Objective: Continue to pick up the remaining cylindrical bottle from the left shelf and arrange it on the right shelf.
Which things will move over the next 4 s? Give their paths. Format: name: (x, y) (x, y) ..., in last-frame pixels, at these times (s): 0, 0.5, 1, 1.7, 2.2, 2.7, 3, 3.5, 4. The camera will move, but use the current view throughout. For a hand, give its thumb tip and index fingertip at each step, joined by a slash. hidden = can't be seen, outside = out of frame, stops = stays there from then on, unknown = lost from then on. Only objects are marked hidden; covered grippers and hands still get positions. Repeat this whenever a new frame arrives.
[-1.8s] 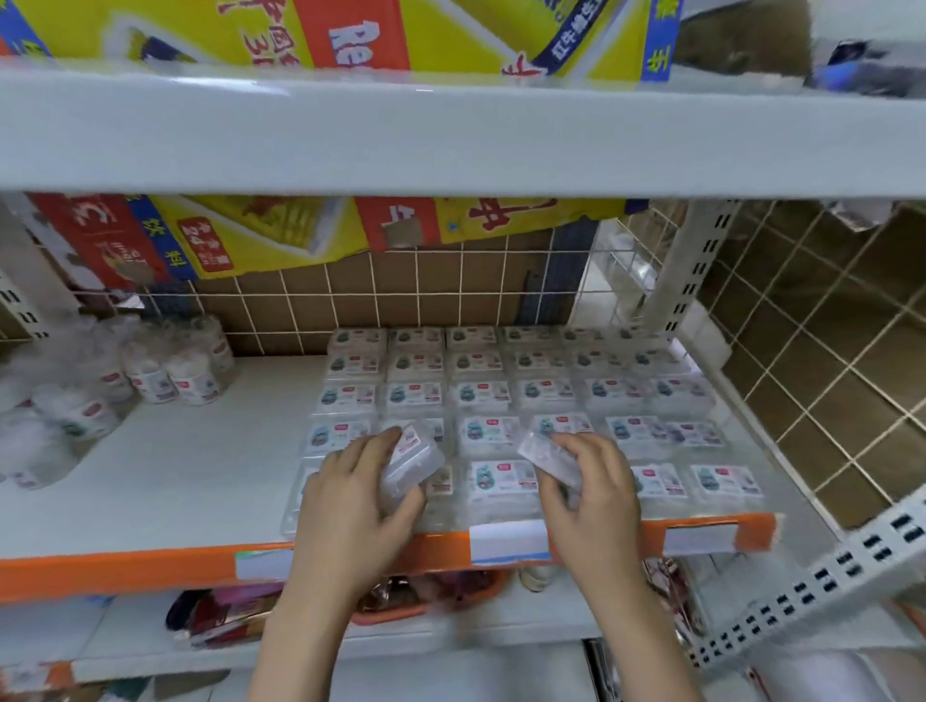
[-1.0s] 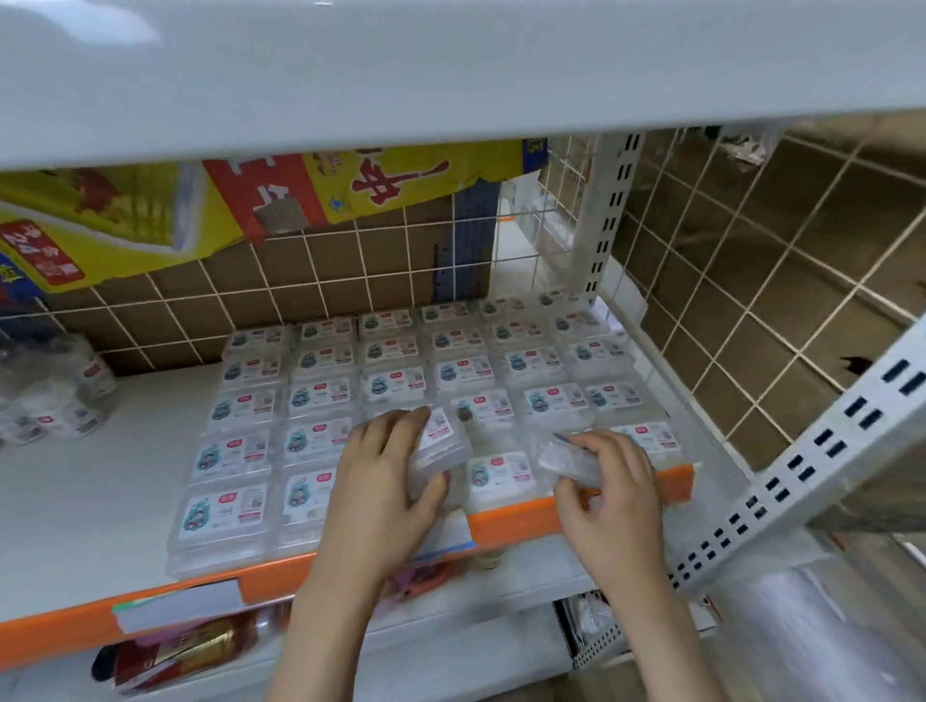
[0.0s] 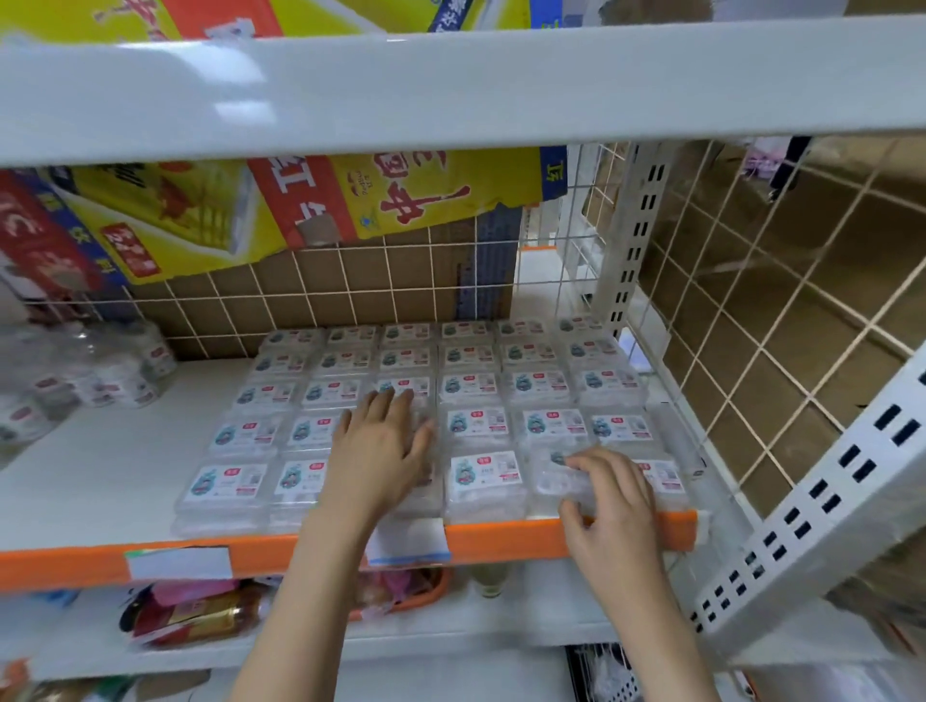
clear plastic box with white label: (658, 479) (658, 479) (635, 477) (635, 478) (636, 476) (638, 422) (616, 419) (619, 416) (629, 419)
left hand: (435, 417)/(406, 386) (423, 425)/(403, 395) (509, 424)/(484, 406) (571, 463)/(542, 405) (570, 463)/(542, 405) (570, 463)/(540, 405) (568, 460)/(539, 403) (569, 458)/(537, 436) (509, 506)/(494, 419)
right hand: (579, 494)/(568, 458) (551, 493)/(549, 469) (634, 483)/(631, 442) (612, 496)/(625, 439) (615, 495)/(616, 437) (616, 444)/(625, 382) (619, 449)/(608, 385) (604, 434)/(594, 385) (556, 496)/(540, 429)

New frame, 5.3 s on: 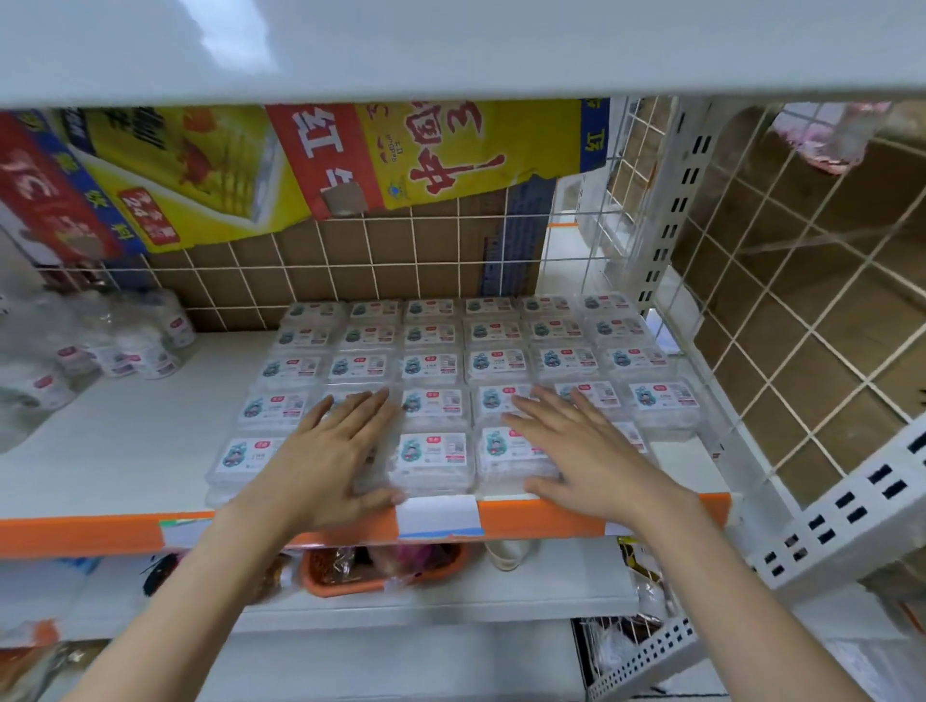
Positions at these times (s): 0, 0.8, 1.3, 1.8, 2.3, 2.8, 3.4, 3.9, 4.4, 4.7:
left hand: (406, 486)/(385, 410) (343, 487)/(349, 423) (322, 499)/(344, 427) (274, 501)/(273, 407) (249, 499)/(261, 427) (203, 481)/(231, 389) (297, 373)/(273, 347) (347, 355)/(318, 329) (388, 351)/(352, 322) (485, 356)/(462, 320)
right hand: (519, 472)/(495, 400) (405, 477)/(397, 407) (410, 475)/(389, 412) (331, 486)/(349, 398) (319, 485)/(312, 409) (290, 477)/(317, 397) (376, 393)/(398, 358) (441, 369)/(460, 341) (474, 352)/(493, 326) (562, 336)/(578, 322)

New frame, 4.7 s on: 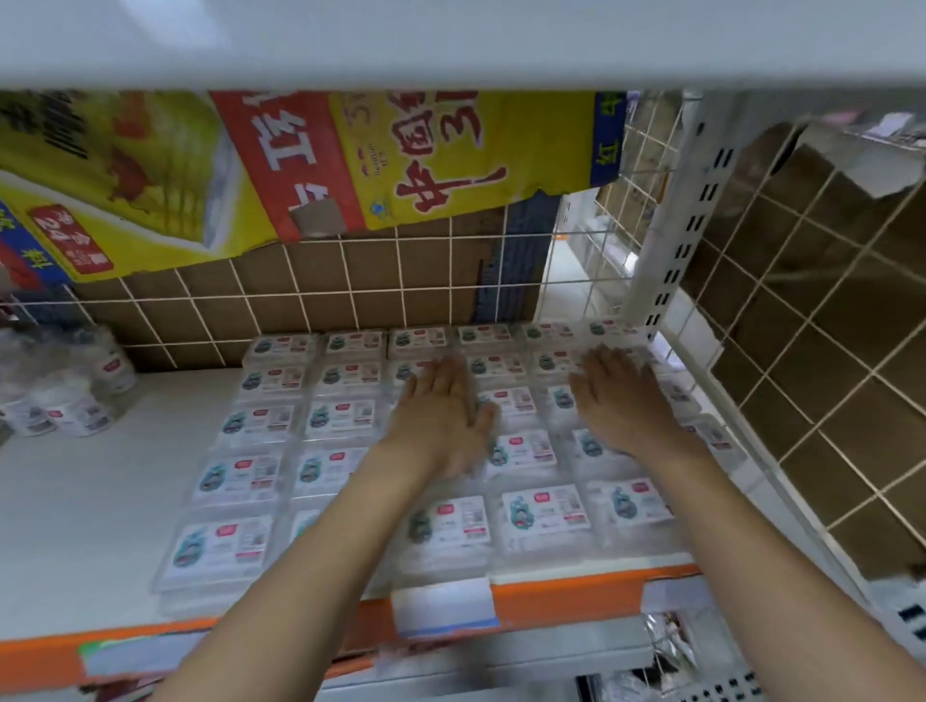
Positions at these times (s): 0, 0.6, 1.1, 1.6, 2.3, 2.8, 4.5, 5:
left hand: (489, 399)/(459, 354) (570, 395)/(540, 356) (572, 396)/(541, 356) (577, 394)/(543, 355) (581, 396)/(543, 357) (674, 469)/(605, 400) (272, 383)/(234, 387) (279, 378)/(231, 384)
right hand: (574, 372)/(586, 352) (625, 369)/(638, 346) (659, 392)/(671, 373) (645, 365)/(657, 352) (671, 368)/(668, 355) (663, 421)/(695, 392) (618, 348)/(625, 352) (619, 353)/(628, 337)

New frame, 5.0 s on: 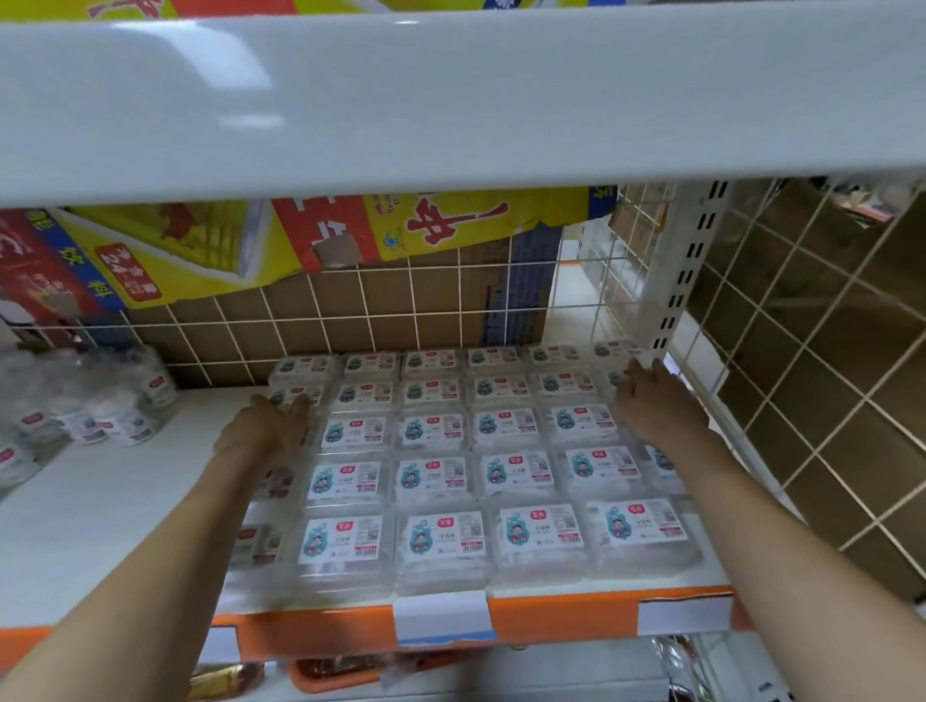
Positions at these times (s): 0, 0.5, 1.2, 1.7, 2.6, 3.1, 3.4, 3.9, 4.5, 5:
left hand: (300, 396)/(257, 401) (301, 393)/(254, 399) (248, 384)/(251, 373) (283, 377)/(297, 372) (253, 394)/(298, 384) (246, 446)/(249, 413) (249, 445)/(243, 413) (232, 552)/(201, 467) (210, 599)/(218, 484) (207, 613)/(227, 507)
right hand: (623, 376)/(634, 360) (582, 371)/(598, 354) (316, 389)/(344, 363) (354, 383)/(380, 356) (307, 397)/(332, 362) (294, 414)/(315, 376) (295, 422)/(319, 387) (296, 465)/(318, 422) (213, 590)/(276, 487) (273, 606)/(310, 490)

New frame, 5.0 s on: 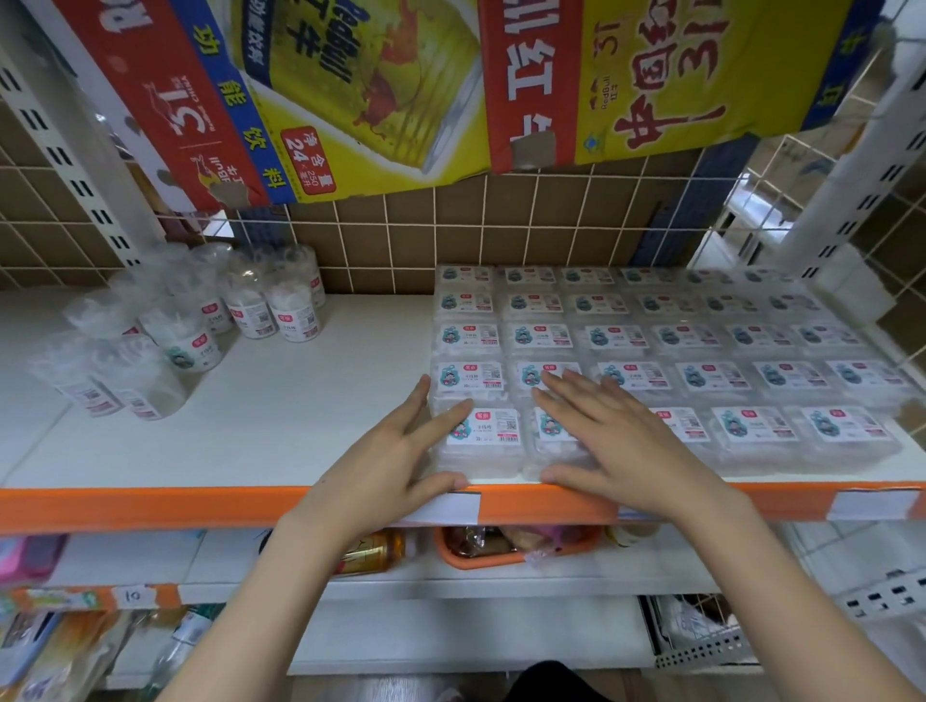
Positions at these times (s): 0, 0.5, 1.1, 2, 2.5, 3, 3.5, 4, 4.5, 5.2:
left hand: (479, 477)/(471, 390) (482, 486)/(464, 395) (477, 478)/(446, 376) (754, 471)/(757, 373) (745, 468)/(672, 418) (722, 467)/(681, 402) (697, 469)/(647, 385) (672, 448)/(591, 396) (695, 458)/(641, 390) (737, 359)/(692, 308)
right hand: (540, 474)/(531, 382) (541, 470)/(540, 388) (519, 473)/(511, 382) (859, 482)/(882, 404) (855, 458)/(880, 394) (856, 455)/(870, 394) (816, 461)/(825, 394) (746, 464)/(718, 412) (755, 472)/(713, 405) (799, 360)/(789, 323)

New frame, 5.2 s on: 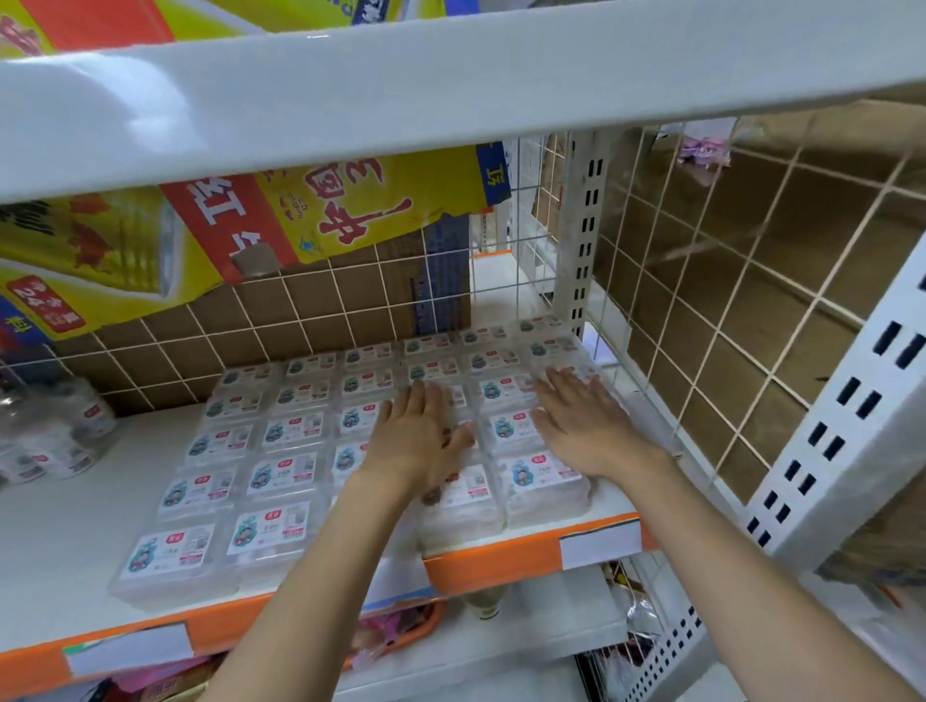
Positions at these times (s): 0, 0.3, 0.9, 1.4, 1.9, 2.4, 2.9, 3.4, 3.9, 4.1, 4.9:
left hand: (467, 418)/(435, 374) (475, 395)/(437, 363) (474, 390)/(434, 361) (475, 391)/(433, 362) (472, 392)/(435, 361) (473, 393)/(436, 362) (474, 389)/(440, 366) (380, 424)/(349, 394) (178, 553)/(196, 480) (144, 599)/(201, 489) (179, 577)/(179, 482)
right hand: (536, 406)/(536, 369) (529, 375)/(538, 339) (520, 354)/(534, 329) (524, 347)/(535, 326) (582, 371)/(592, 366) (573, 373)/(591, 358) (573, 367)/(583, 360) (435, 391)/(443, 359) (213, 490)/(221, 440) (189, 526)/(209, 461) (254, 566)/(258, 474)

